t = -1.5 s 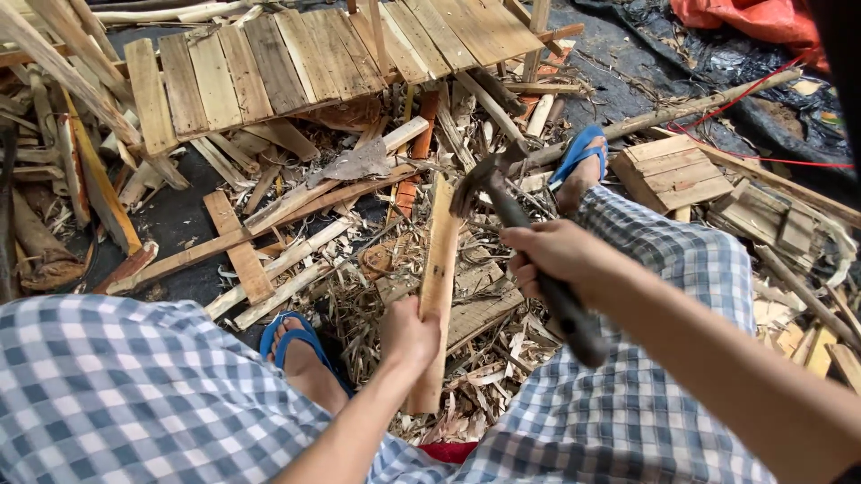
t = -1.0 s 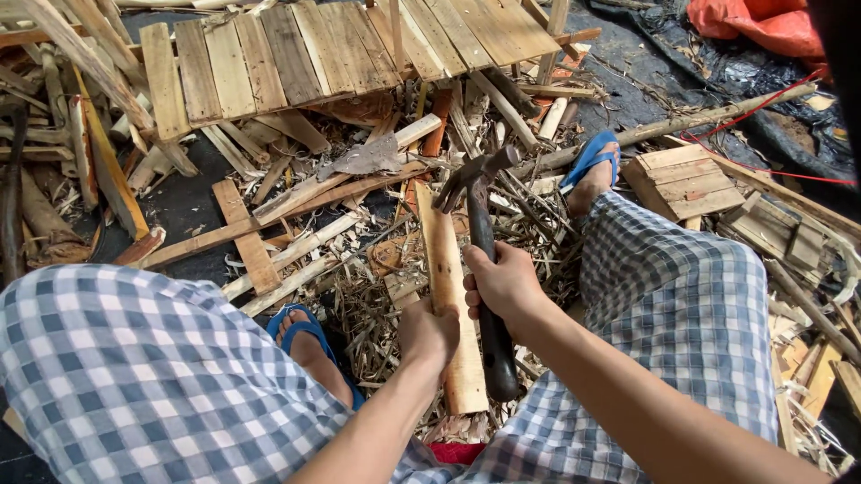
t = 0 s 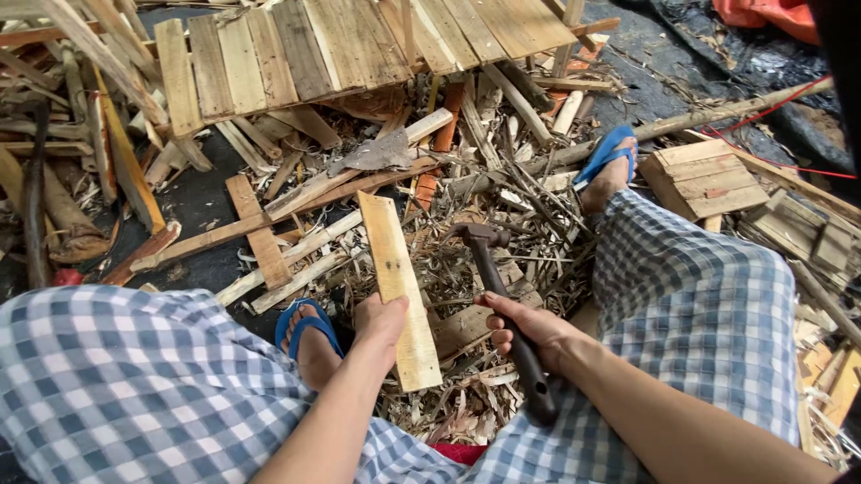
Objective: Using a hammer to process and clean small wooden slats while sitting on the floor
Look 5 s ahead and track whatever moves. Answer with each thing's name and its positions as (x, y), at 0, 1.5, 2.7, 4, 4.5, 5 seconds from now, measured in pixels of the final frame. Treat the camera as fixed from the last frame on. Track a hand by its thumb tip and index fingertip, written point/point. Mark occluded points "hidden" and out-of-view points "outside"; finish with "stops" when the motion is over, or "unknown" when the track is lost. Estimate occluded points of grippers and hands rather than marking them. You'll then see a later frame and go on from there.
claw hammer with black handle: (500, 307) (441, 286) stops
pale cracked wooden slat: (398, 290) (402, 285) (493, 306) (535, 294) (539, 295) (515, 269)
left hand: (413, 301)/(405, 301) (412, 296)/(414, 299) (423, 256)/(441, 273) unknown
right hand: (489, 293)/(483, 301) (439, 246)/(447, 242) (468, 274)/(476, 277) (519, 267)/(509, 251) (527, 270)/(517, 252) (517, 246)/(507, 224)

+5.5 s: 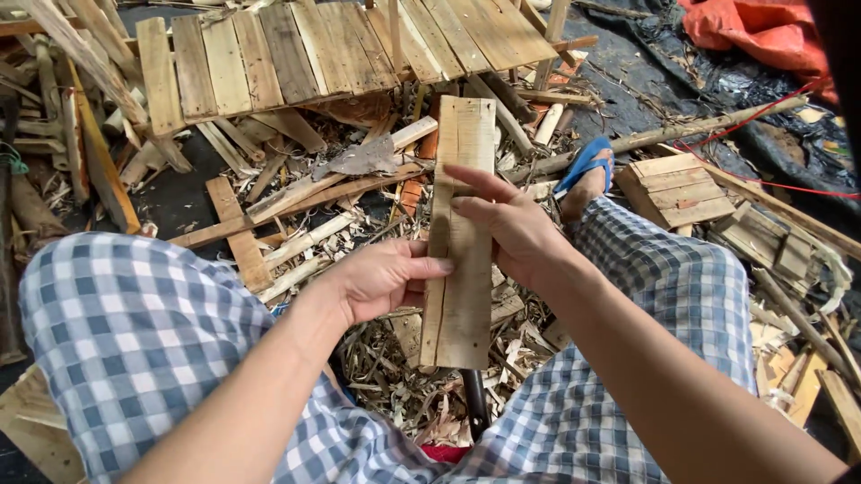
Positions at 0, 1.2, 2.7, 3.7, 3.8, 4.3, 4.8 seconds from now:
claw hammer with black handle: (472, 383) (472, 383) (472, 383) (473, 278) (471, 281) (470, 266) (464, 272)
pale cracked wooden slat: (459, 233) (353, 182) (370, 289) (400, 342) (408, 331) (416, 321) (412, 321)
left hand: (449, 264)/(457, 261) (391, 212)/(382, 217) (401, 281)/(381, 281) (422, 328)/(410, 330) (428, 318)/(417, 319) (434, 304)/(420, 310) (433, 304)/(415, 311)
right hand: (452, 202)/(453, 164) (445, 253)/(445, 258) (478, 263)/(485, 266) (461, 285)/(465, 295) (458, 286)/(462, 297) (460, 263)/(461, 284) (456, 266)/(460, 288)

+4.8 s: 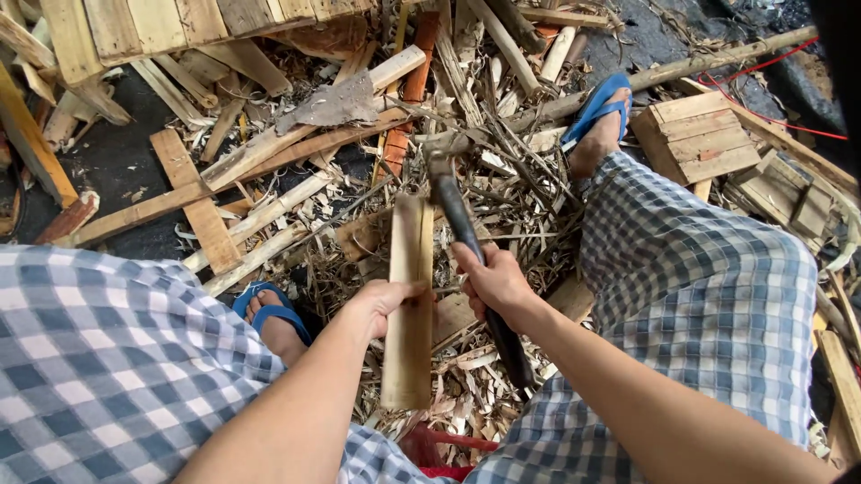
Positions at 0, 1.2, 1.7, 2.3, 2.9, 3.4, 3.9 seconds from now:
claw hammer with black handle: (471, 255) (500, 271) (502, 307) (516, 307) (510, 302) (487, 237) (477, 243)
left hand: (432, 285)/(411, 289) (407, 290)/(396, 292) (420, 291)/(400, 289) (425, 289)/(395, 241) (404, 305)/(420, 259) (406, 306)/(418, 258) (403, 308)/(409, 253)
right hand: (461, 248)/(464, 272) (489, 255)/(488, 287) (491, 281)/(485, 314) (495, 289)/(496, 319) (493, 302)/(499, 321) (473, 246)/(481, 259) (466, 252)/(474, 257)

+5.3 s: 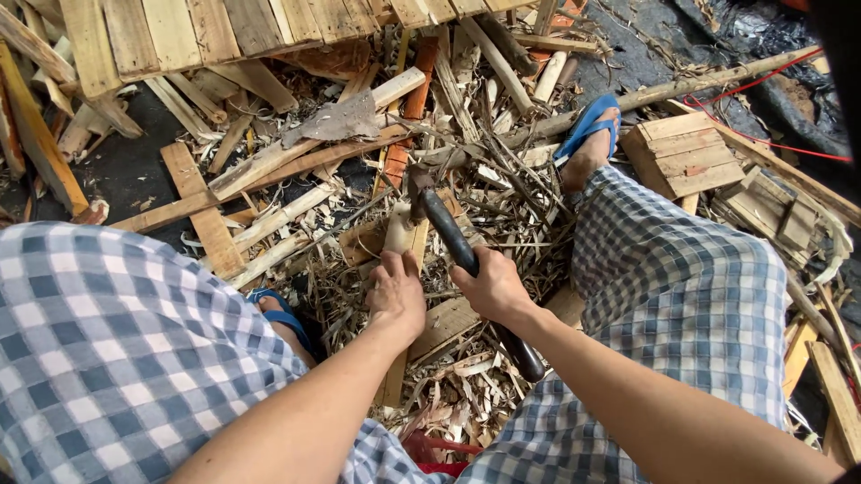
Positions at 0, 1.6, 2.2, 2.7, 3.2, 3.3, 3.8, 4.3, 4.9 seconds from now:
claw hammer with black handle: (465, 258) (479, 263) (470, 264) (472, 284) (475, 258) (487, 259) (482, 244) (477, 234) (510, 318)
left hand: (407, 300)/(406, 256) (413, 295)/(405, 257) (406, 295)/(406, 261) (407, 298)/(401, 266) (410, 302)/(404, 260) (407, 305)/(405, 257) (406, 286)/(401, 254) (408, 280)/(400, 254) (407, 302)/(382, 301)
right hand: (454, 270)/(465, 270) (464, 281)/(473, 283) (459, 282)/(466, 286) (456, 296)/(470, 299) (459, 270)/(473, 272) (468, 278)/(482, 278) (464, 264)/(478, 267) (470, 245)/(475, 253) (491, 306)/(499, 326)

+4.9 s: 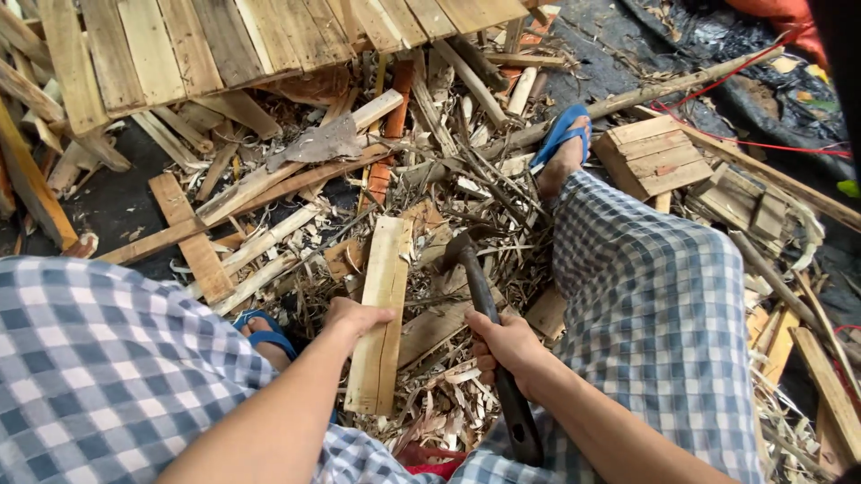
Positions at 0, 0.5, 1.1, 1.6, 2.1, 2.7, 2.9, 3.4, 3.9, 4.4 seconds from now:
claw hammer with black handle: (491, 325) (497, 329) (491, 311) (460, 296) (479, 266) (498, 242) (496, 252) (540, 249) (556, 252) (575, 238)
pale cracked wooden slat: (379, 315) (372, 305) (368, 269) (382, 269) (358, 273) (373, 269) stops
left hand: (391, 315)/(367, 316) (396, 299)/(383, 303) (385, 244)/(391, 244) (412, 265)/(405, 255) (385, 278)/(377, 278) (387, 284)/(379, 287) (386, 284)/(379, 288) (372, 284)/(366, 273) stops
right hand: (472, 314)/(480, 334) (479, 307)/(483, 327) (478, 291)/(476, 314) (445, 287)/(447, 295) (457, 259)/(461, 264) (486, 248)/(484, 234) (480, 256)/(475, 249) (524, 261)/(515, 254) (545, 261)/(532, 246) (560, 251)/(543, 237)

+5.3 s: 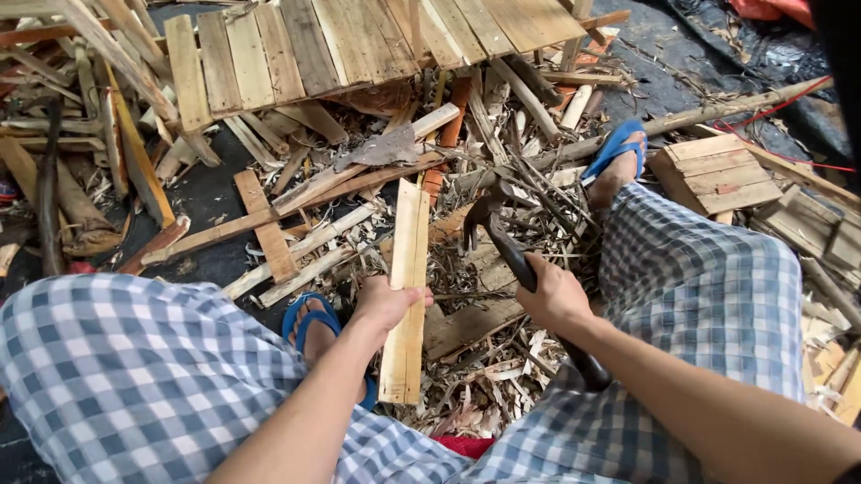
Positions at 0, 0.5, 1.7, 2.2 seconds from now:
claw hammer with black handle: (529, 276) (521, 275) (569, 316) (554, 314)
pale cracked wooden slat: (405, 292) (408, 295) (449, 296) (460, 294)
left hand: (426, 295)/(418, 291) (421, 299)/(415, 298) (469, 299)/(445, 289) (447, 215)/(444, 225)
right hand: (515, 293)/(522, 265) (510, 293)/(519, 253) (548, 302)/(540, 289) (540, 313)/(529, 299)

